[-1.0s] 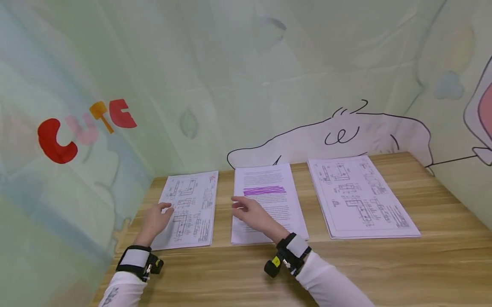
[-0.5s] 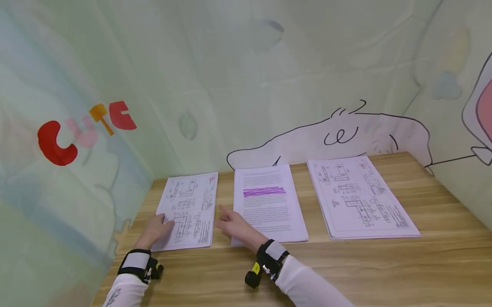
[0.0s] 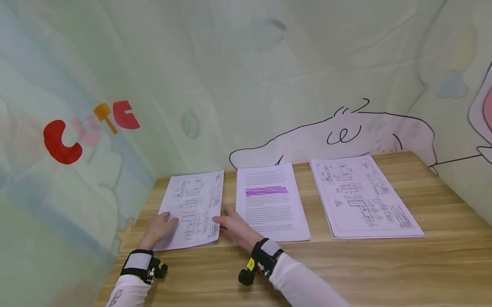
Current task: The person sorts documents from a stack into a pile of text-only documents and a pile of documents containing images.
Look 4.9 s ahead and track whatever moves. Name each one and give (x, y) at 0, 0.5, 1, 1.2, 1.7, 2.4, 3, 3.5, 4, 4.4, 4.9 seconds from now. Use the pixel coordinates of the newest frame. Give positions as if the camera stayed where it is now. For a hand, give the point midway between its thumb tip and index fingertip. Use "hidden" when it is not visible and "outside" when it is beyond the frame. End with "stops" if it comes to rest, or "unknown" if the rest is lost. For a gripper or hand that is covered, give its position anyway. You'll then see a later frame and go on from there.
technical drawing sheet with red stamp: (191, 209) (202, 207) (212, 191) (221, 184) (260, 184) (323, 173) (354, 183) (359, 189) (358, 193) stops
left hand: (178, 216) (191, 214) (197, 200) (208, 197) (246, 196) (298, 192) (326, 207) (336, 219) (342, 222) (338, 217) (284, 201)
right hand: (225, 211) (229, 211) (243, 200) (254, 195) (296, 184) (358, 174) (389, 182) (396, 189) (395, 187) (392, 179) (354, 176)

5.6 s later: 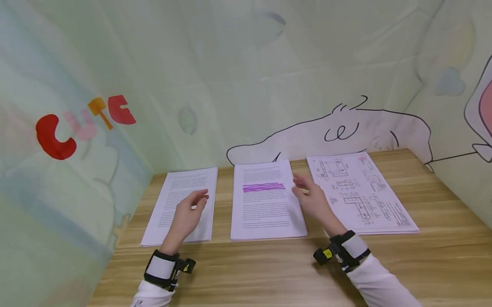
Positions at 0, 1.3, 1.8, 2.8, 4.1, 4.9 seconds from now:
text-only sheet: (182, 203) (182, 203) (182, 203) (197, 204) (251, 185) (266, 198)
left hand: (212, 194) (172, 211) (174, 214) (185, 212) (228, 194) (244, 205)
right hand: (298, 180) (223, 213) (217, 211) (222, 209) (284, 187) (298, 195)

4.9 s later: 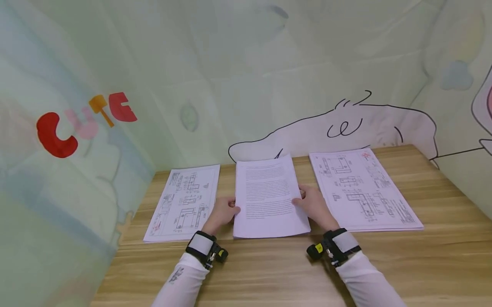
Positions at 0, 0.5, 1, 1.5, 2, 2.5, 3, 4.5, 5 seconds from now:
technical drawing sheet with red stamp: (185, 202) (185, 202) (185, 202) (185, 202) (185, 202) (185, 202) (194, 204) (202, 200) (202, 201)
left hand: (245, 203) (245, 206) (241, 202) (207, 191) (185, 198) (176, 206) (176, 208) (191, 211) (188, 211)
right hand: (300, 192) (299, 192) (296, 186) (260, 192) (231, 199) (219, 206) (221, 204) (230, 199) (230, 200)

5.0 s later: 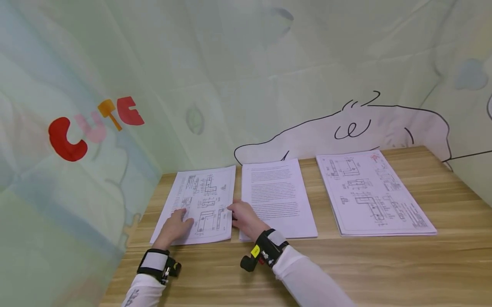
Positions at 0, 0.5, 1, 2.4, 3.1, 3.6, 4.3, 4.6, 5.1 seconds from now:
technical drawing sheet with red stamp: (205, 204) (206, 203) (215, 202) (263, 176) (329, 161) (365, 177) (370, 191) stops
left hand: (194, 214) (198, 213) (205, 212) (243, 185) (303, 186) (335, 198) (333, 201) (295, 185) (229, 189)
right hand: (235, 203) (237, 202) (243, 198) (296, 176) (366, 164) (402, 174) (408, 180) (367, 166) (298, 180)

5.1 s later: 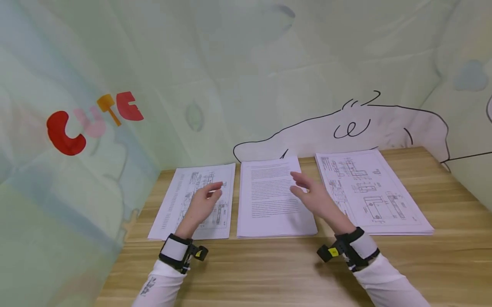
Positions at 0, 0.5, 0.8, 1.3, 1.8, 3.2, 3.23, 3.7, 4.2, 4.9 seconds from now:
technical drawing sheet with red lines: (201, 200) (201, 200) (201, 200) (202, 203) (208, 204) (289, 176) (293, 175) (293, 175) (326, 186) (329, 194)
left hand: (227, 186) (196, 198) (187, 204) (186, 205) (194, 208) (267, 185) (269, 185) (272, 187) (295, 194) (305, 204)
right hand: (296, 179) (246, 189) (234, 196) (235, 198) (227, 205) (326, 174) (327, 173) (332, 175) (369, 183) (370, 195)

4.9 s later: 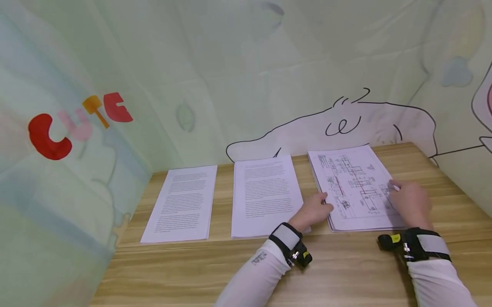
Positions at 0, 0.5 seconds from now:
left hand: (335, 197) (324, 185)
right hand: (397, 186) (373, 174)

